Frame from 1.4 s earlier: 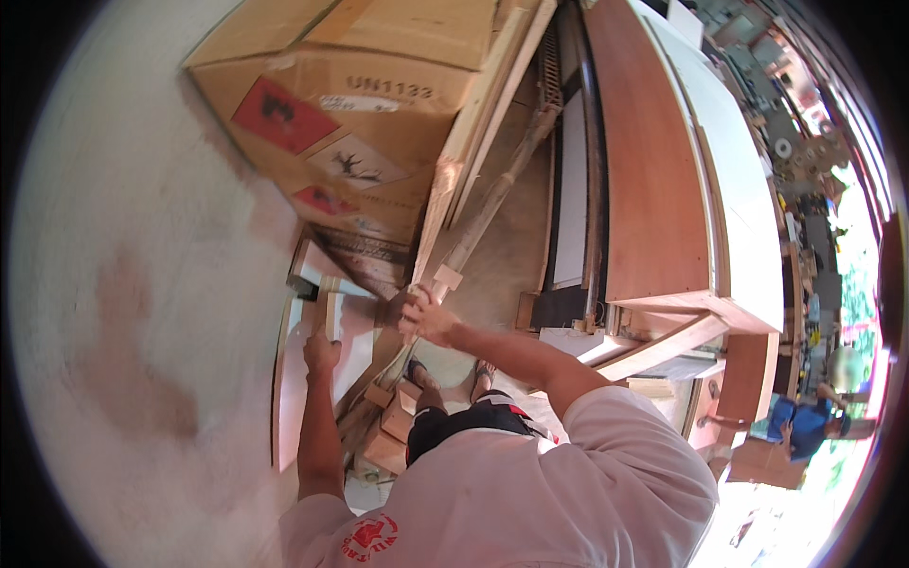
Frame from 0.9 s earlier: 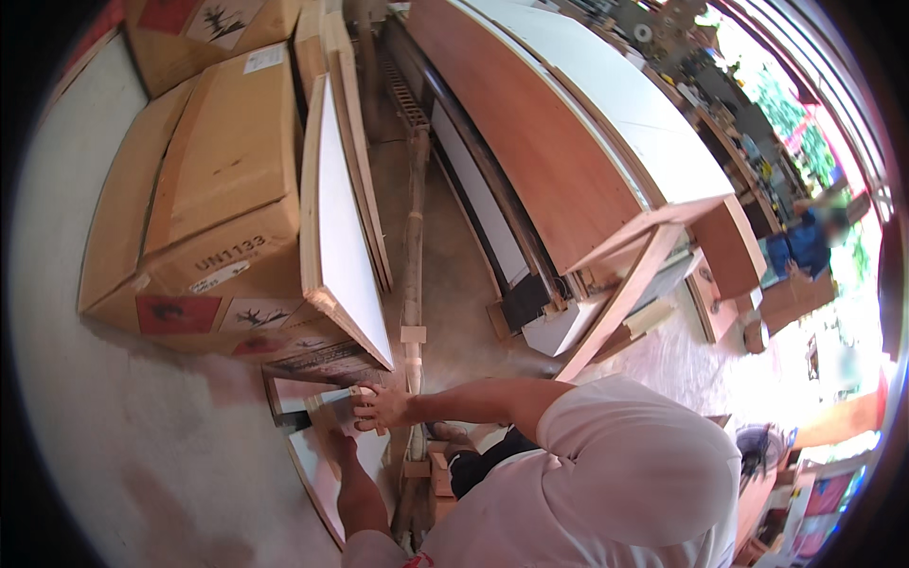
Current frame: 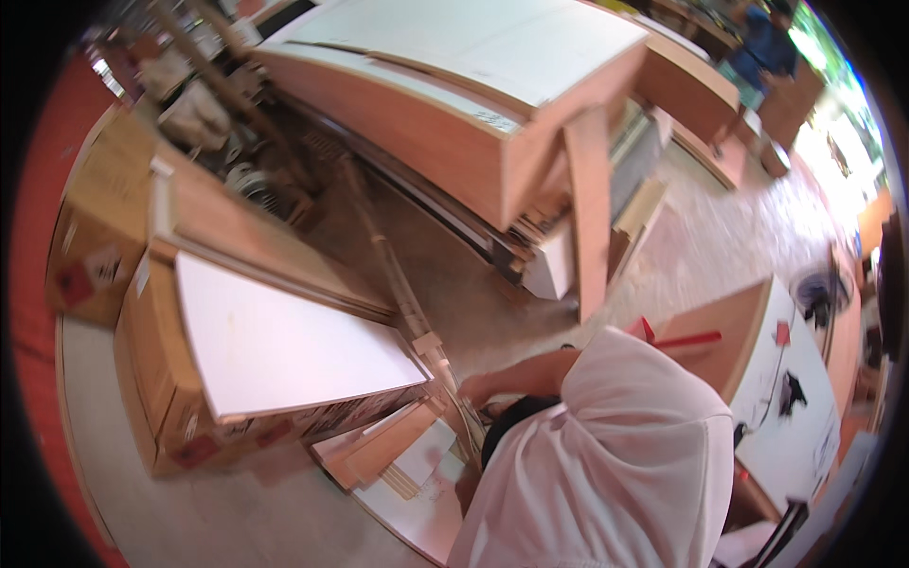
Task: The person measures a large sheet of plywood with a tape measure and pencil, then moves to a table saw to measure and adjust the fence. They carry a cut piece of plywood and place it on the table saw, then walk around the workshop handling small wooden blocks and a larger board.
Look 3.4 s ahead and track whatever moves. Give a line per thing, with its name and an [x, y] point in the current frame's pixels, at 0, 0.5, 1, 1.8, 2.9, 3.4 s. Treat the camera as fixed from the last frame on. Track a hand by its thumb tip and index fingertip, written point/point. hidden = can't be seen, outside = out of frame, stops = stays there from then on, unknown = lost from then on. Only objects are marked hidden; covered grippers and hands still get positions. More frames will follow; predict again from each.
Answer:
long brown plywood board: [589, 206] [589, 206] [582, 191] [658, 162] [782, 142] [830, 183]
left hand: [470, 468]/[472, 466] [493, 350]/[490, 347] [551, 169]/[528, 181] [631, 150]/[609, 161] [784, 124]/[777, 126] [833, 170]/[829, 170]
right hand: [473, 410]/[462, 402] [615, 353]/[621, 369] [709, 295]/[705, 304] [799, 123]/[795, 129] [840, 181]/[839, 188] [836, 221]/[825, 219]

